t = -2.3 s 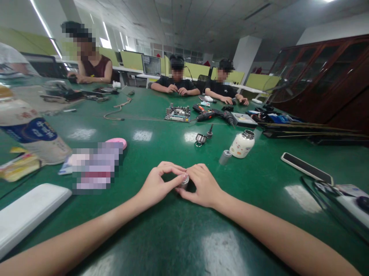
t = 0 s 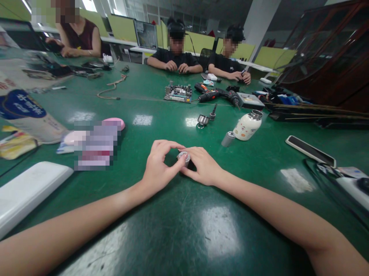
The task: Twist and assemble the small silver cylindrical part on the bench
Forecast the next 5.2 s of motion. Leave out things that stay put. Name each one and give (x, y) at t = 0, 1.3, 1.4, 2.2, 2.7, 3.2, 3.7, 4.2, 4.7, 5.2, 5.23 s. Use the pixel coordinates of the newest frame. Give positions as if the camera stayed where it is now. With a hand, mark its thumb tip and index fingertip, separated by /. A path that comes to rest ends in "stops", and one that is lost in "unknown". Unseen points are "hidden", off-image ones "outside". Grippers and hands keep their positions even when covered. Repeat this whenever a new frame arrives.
left hand: (184, 154)/(185, 152) (180, 149)/(183, 149) (183, 153)/(186, 153) (185, 156)/(188, 154) (184, 153)/(187, 154) (175, 147)/(175, 145) (184, 155)/(189, 154) (185, 154)/(184, 156) (173, 148)/(171, 147) (184, 153)/(185, 152) (184, 153)/(185, 152)

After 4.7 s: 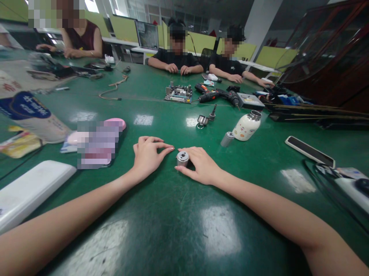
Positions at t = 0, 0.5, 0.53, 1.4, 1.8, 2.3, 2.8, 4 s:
left hand: (172, 148)/(171, 147) (183, 153)/(184, 152) (183, 153)/(184, 152) (183, 154)/(185, 153) (184, 155)/(187, 155) (173, 145)/(175, 142) (177, 146)/(180, 143) (185, 153)/(188, 153)

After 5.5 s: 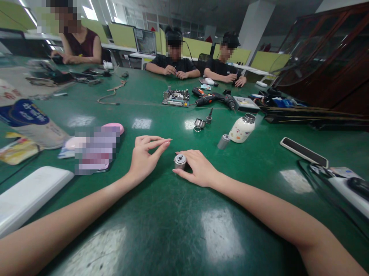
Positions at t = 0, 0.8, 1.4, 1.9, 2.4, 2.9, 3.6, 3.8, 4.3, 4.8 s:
left hand: (169, 144)/(172, 142) (181, 154)/(184, 153) (182, 158)/(181, 157) (172, 150)/(171, 148) (178, 152)/(180, 149) (181, 157)/(183, 155) (179, 157)/(183, 152) (180, 158)/(180, 158) (184, 160)/(182, 159) (174, 149)/(176, 147)

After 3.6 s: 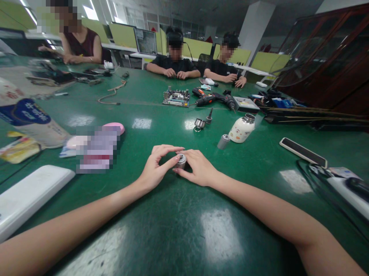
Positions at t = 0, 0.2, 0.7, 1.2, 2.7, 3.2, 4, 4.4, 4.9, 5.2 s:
left hand: (179, 157)/(183, 152) (180, 157)/(180, 158) (184, 159)/(182, 159) (174, 148)/(176, 147) (180, 157)/(182, 152) (182, 160)/(179, 160) (180, 159)/(180, 159) stops

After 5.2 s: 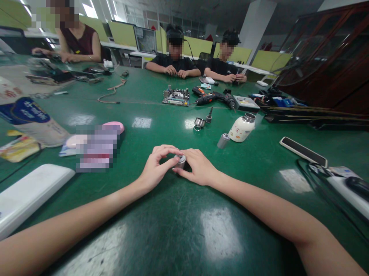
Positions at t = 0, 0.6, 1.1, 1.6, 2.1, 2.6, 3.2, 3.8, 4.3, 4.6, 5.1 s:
left hand: (179, 158)/(182, 157) (182, 157)/(182, 156) (173, 147)/(171, 148) (171, 146)/(172, 144) (179, 156)/(182, 154) (165, 144)/(163, 150) (165, 145)/(163, 152) (187, 168)/(183, 154) stops
right hand: (173, 171)/(174, 158) (174, 170)/(174, 158) (173, 172)/(174, 157) (173, 172)/(174, 156) (173, 171)/(175, 159) (178, 165)/(176, 153) (180, 163)/(178, 153) (181, 160)/(178, 157) (180, 159)/(178, 157) (180, 156)/(179, 157) (182, 154)/(178, 153)

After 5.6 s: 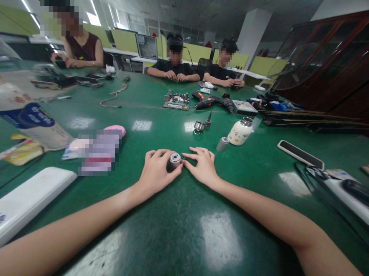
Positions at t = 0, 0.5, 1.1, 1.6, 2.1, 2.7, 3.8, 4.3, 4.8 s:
left hand: (182, 165)/(179, 158) (186, 171)/(186, 159) (185, 170)/(184, 163) (187, 171)/(184, 162) (187, 171)/(185, 161) (184, 171)/(183, 160) (180, 167)/(180, 159) (183, 165)/(179, 157) (186, 169)/(181, 157)
right hand: (182, 160)/(181, 156) (182, 158)/(176, 155) (182, 161)/(173, 156) (194, 155)/(194, 171) (193, 157)/(192, 160) (183, 164)/(189, 158) (182, 166)/(190, 159) (185, 156)/(190, 157) (188, 153)/(193, 153)

